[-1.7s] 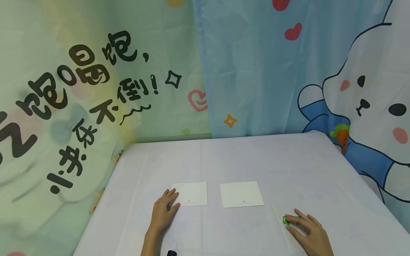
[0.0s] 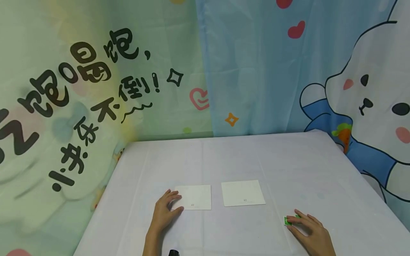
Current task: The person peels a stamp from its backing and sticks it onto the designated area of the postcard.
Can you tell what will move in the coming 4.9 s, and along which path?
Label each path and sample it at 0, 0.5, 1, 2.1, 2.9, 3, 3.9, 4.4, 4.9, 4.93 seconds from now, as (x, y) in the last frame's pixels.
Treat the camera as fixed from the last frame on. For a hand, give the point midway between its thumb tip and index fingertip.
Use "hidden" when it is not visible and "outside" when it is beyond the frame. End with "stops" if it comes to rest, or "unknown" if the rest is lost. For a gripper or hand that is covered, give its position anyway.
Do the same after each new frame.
green stamp: (288, 221) (287, 222) hidden (247, 197) (238, 201) stops
left hand: (191, 199) (190, 197) (192, 199) (236, 196) (242, 204) stops
right hand: (291, 218) (291, 218) (291, 215) (254, 192) (248, 193) stops

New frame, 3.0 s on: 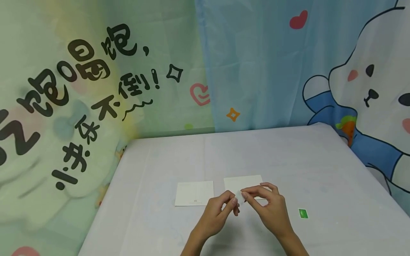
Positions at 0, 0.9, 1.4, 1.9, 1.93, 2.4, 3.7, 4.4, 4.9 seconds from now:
right hand: (250, 189) (249, 190) (249, 189) (248, 190) (248, 190) (244, 193) (242, 193) stops

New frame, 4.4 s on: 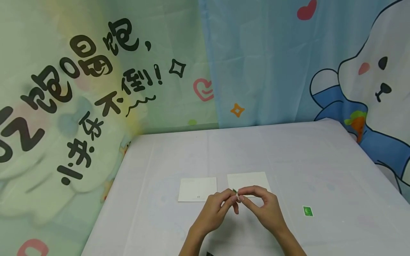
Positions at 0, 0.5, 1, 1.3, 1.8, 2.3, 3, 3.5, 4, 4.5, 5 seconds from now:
white stamp backing paper: hidden hidden hidden hidden hidden hidden (242, 194) (244, 192) (248, 190) (257, 186) (283, 186)
right hand: (246, 192) (246, 193) (245, 194) (244, 194) (245, 193) (247, 191) (251, 188) (255, 186) (259, 185) (270, 183) (291, 181)

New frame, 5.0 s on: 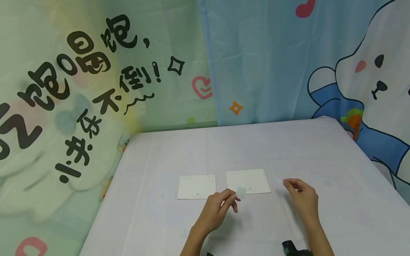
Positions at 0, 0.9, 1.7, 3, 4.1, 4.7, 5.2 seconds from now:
white stamp backing paper: (281, 183) (296, 186) stops
right hand: (289, 178) (307, 185) (307, 185) (304, 179) (255, 188) (254, 191) (252, 192)

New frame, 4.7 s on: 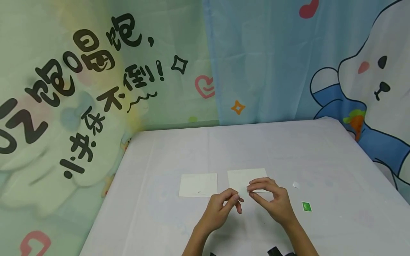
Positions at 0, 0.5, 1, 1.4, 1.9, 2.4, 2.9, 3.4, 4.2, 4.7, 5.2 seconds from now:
green stamp: (243, 192) (242, 194) (240, 194) (239, 195) (238, 194) (235, 192) (221, 181) (214, 172) (213, 177) stops
left hand: (247, 195) (246, 195) (243, 191) (240, 187) (239, 188) (237, 187) (225, 176) (218, 166) (217, 172) stops
right hand: (256, 189) (255, 190) (251, 194) (250, 196) (249, 195) (245, 190) (232, 181) (226, 172) (224, 177) stops

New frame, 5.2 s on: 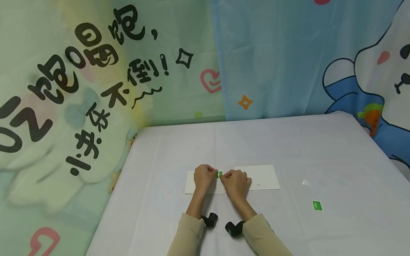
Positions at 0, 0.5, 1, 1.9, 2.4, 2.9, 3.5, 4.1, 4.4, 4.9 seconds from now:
left hand: (223, 170) (223, 170) (222, 170) (223, 169) (222, 169) (212, 163) (203, 170) (202, 170) unknown
right hand: (231, 174) (230, 174) (231, 174) (231, 174) (231, 174) (231, 171) (223, 179) (221, 179) (221, 173) (220, 175)

